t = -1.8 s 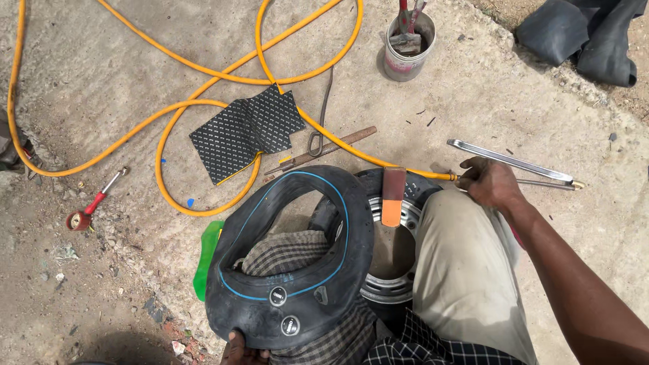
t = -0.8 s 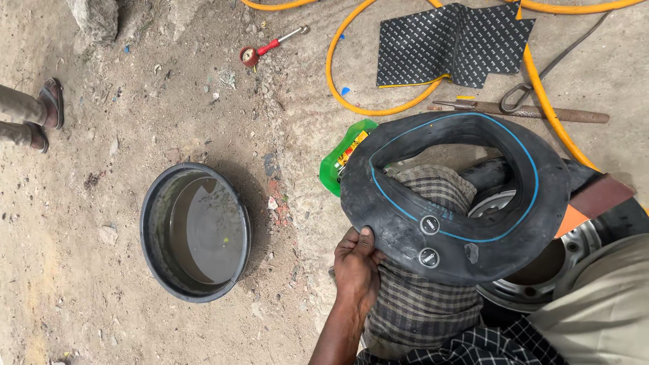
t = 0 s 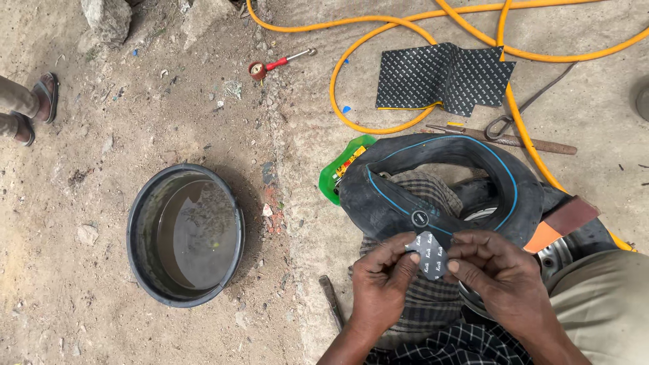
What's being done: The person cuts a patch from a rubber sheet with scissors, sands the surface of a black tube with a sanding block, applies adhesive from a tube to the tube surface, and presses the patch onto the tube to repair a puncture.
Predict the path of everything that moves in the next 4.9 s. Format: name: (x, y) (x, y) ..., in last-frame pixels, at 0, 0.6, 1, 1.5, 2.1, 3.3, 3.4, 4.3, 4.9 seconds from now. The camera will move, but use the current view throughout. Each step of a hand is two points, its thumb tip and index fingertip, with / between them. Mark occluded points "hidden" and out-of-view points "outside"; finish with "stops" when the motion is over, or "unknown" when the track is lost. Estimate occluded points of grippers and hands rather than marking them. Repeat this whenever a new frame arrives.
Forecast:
small black rubber patch with white lettering: (430, 254) (416, 246) (409, 249) (408, 249) (407, 247) (421, 249) (440, 264) (507, 261) (511, 211)
left hand: (420, 254)/(418, 232) (434, 279)/(435, 266) (424, 279)/(432, 271) (424, 279)/(431, 270) (425, 278)/(429, 268) (408, 250)/(416, 249) (425, 274)/(436, 272) (365, 260)/(363, 239) (374, 226)/(385, 231)
right hand: (456, 264)/(456, 238) (450, 273)/(455, 242) (442, 270)/(449, 243) (439, 269)/(445, 244) (436, 269)/(446, 245) (563, 239)/(569, 215) (516, 247)/(502, 225) (505, 253)/(495, 221) (525, 210)/(523, 183)

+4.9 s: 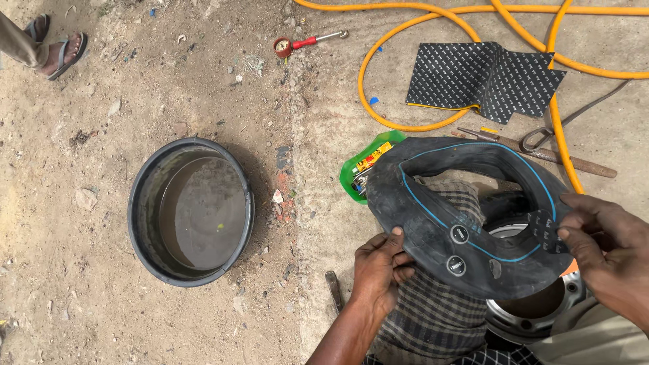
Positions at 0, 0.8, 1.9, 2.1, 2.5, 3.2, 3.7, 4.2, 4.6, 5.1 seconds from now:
small black rubber patch with white lettering: (548, 232) (449, 263) (440, 261) (438, 260) (425, 254) (433, 252) (432, 252) (425, 246) (435, 245) (436, 244)
left hand: (398, 230)/(407, 236) (401, 242)/(417, 250) (418, 249)/(411, 242) (415, 250)/(405, 236) (427, 271)/(397, 225) (439, 273)/(427, 231) (451, 286)/(414, 224) (451, 284)/(396, 219) (457, 281)/(398, 220) (455, 279)/(413, 215)
right hand: (564, 233)/(566, 204) (463, 247)/(464, 228) (451, 248)/(460, 224) (454, 250)/(465, 220) (446, 264)/(464, 211) (447, 254)/(458, 186) (445, 272)/(450, 194) (421, 251)/(437, 174) (423, 226)/(445, 174) (442, 243)/(451, 187)

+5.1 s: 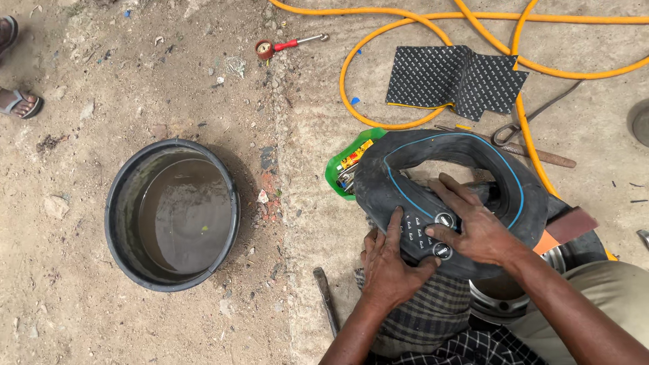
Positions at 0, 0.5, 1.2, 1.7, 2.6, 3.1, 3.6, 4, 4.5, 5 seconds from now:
black inner tube with blue stripe: (451, 205) (451, 205) (451, 202) (458, 186) (450, 197) (452, 202) (452, 200) (452, 201) (451, 201) (446, 199)
small black rubber patch with white lettering: (419, 233) (417, 231) (419, 229) (418, 219) (408, 229) (413, 238) (420, 226) (419, 225) (417, 225) (405, 222)
left hand: (438, 265)/(397, 207) (438, 268)/(391, 209) (443, 267)/(389, 204) (426, 244)/(385, 196) (431, 256)/(371, 194) (440, 265)/(374, 204) (443, 263)/(381, 200) (441, 268)/(380, 203) (438, 262)/(380, 199) (420, 234)/(379, 196)
right hand: (424, 232)/(431, 179) (424, 256)/(411, 180) (432, 248)/(414, 180) (423, 235)/(418, 175) (394, 220)/(409, 156) (397, 223)/(419, 167) (430, 226)/(435, 177) (427, 252)/(413, 178) (438, 231)/(419, 167) (422, 235)/(419, 180)

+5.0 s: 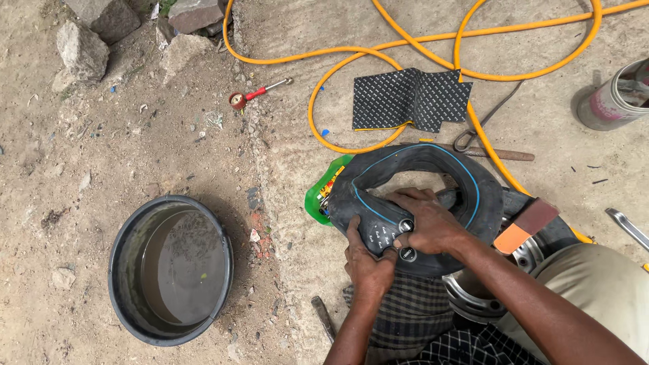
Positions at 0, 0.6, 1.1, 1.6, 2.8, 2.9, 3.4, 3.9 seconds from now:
black inner tube with blue stripe: (416, 210) (415, 207) (418, 209) (408, 205) (415, 202) (415, 202) (409, 202) (289, 135)
small black rubber patch with white lettering: (383, 237) (383, 233) (385, 235) (374, 235) (382, 228) (385, 227) (373, 226) (212, 108)
orange and maroon sanding block: (525, 226) (525, 226) (525, 226) (525, 226) (525, 226) (525, 226) (525, 226) (499, 232)
left hand: (398, 247)/(355, 217) (375, 242)/(363, 215) (368, 234)/(364, 217) (361, 241)/(354, 216) (364, 233)/(362, 209) (364, 235)/(363, 212) (356, 223)/(353, 201) (155, 118)/(147, 60)
right hand: (401, 247)/(389, 196) (397, 236)/(389, 191) (389, 251)/(386, 187) (363, 222)/(370, 187) (376, 222)/(385, 187) (385, 228)/(388, 187) (460, 179)/(465, 171) (496, 204)/(508, 196)

